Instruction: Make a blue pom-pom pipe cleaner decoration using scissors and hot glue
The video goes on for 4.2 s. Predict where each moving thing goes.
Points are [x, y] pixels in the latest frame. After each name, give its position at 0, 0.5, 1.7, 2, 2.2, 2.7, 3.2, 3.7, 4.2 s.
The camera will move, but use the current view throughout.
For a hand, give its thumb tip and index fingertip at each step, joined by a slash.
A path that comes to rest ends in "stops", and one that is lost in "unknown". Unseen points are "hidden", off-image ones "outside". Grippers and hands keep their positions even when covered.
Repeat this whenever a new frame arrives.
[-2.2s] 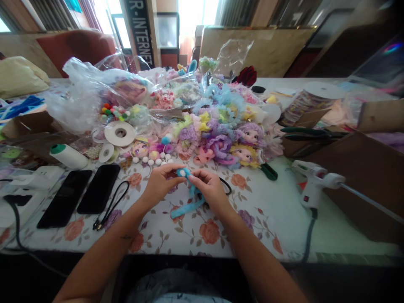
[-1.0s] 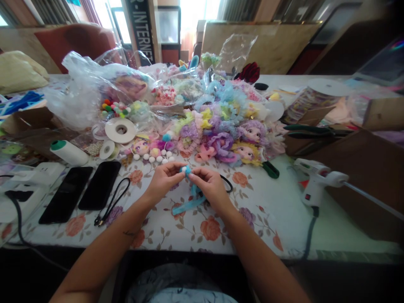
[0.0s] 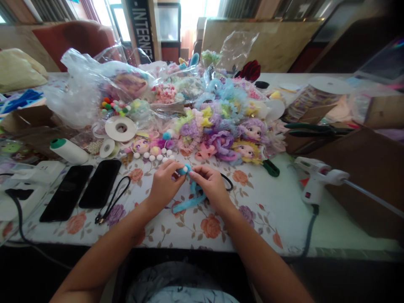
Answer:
blue pipe cleaner with white pom-pom: [194, 185] [195, 185] [193, 185] [193, 184] [194, 184] [195, 185] [188, 169] stops
right hand: [188, 171]/[189, 175] [190, 170]/[191, 174] [191, 171]/[188, 170] [191, 172]/[187, 169] [192, 171]/[188, 170] [192, 172]/[189, 174] [190, 173]/[186, 172] [189, 175]/[182, 166] [190, 173]/[185, 170]

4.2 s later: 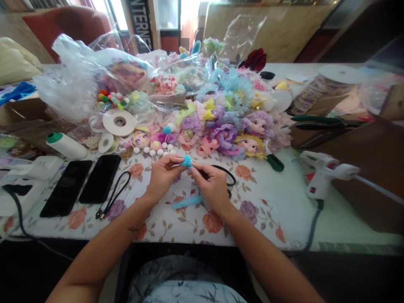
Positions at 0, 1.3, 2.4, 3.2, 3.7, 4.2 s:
blue pipe cleaner with white pom-pom: [187, 162] [205, 179] [198, 172] [184, 164] stops
white hot glue gun: [325, 171] [325, 171] [332, 172] [214, 189] [211, 188] [210, 188]
left hand: [190, 166]/[184, 162] [181, 163]/[178, 155] [172, 156]/[171, 145] [171, 159]/[172, 155] [174, 161]/[176, 159] [175, 162]/[175, 159]
right hand: [192, 168]/[187, 165] [200, 162]/[196, 158] [298, 175]/[304, 181] [201, 194]/[200, 200] [200, 194]/[201, 202] [199, 194]/[200, 205]

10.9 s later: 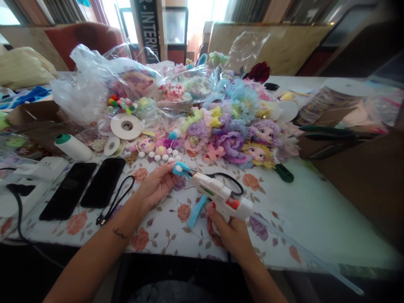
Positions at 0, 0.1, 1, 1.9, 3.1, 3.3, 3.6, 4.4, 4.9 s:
blue pipe cleaner with white pom-pom: [186, 169] [186, 169] [187, 170] [204, 185] [197, 189] [198, 193] [200, 195] stops
white hot glue gun: [221, 197] [220, 197] [221, 197] hidden [344, 192] stops
left hand: [174, 164]/[174, 162] [175, 164]/[174, 162] [178, 166]/[177, 163] [177, 166]/[179, 161] [183, 170]/[185, 167] [183, 171]/[186, 167] [186, 173]/[188, 169] stops

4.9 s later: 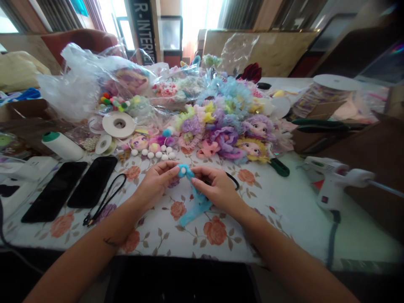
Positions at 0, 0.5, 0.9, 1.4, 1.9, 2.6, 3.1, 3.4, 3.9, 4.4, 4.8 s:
left hand: [181, 167]/[182, 164] [182, 168]/[182, 165] [182, 169]/[180, 165] [184, 171]/[181, 167] [185, 172]/[181, 167] [186, 174]/[182, 170] [186, 175]/[185, 172] [187, 175]/[186, 172] [186, 176]/[190, 173] [186, 175]/[187, 172] [187, 177]/[180, 170]
right hand: [191, 179]/[186, 175] [190, 178]/[186, 176] [191, 177]/[187, 176] [190, 177]/[188, 177] [190, 178]/[188, 178] [190, 178]/[189, 179] [192, 177]/[190, 180] [190, 179]/[190, 181] [193, 178]/[188, 181] [193, 173]/[196, 187] [190, 176]/[188, 176]

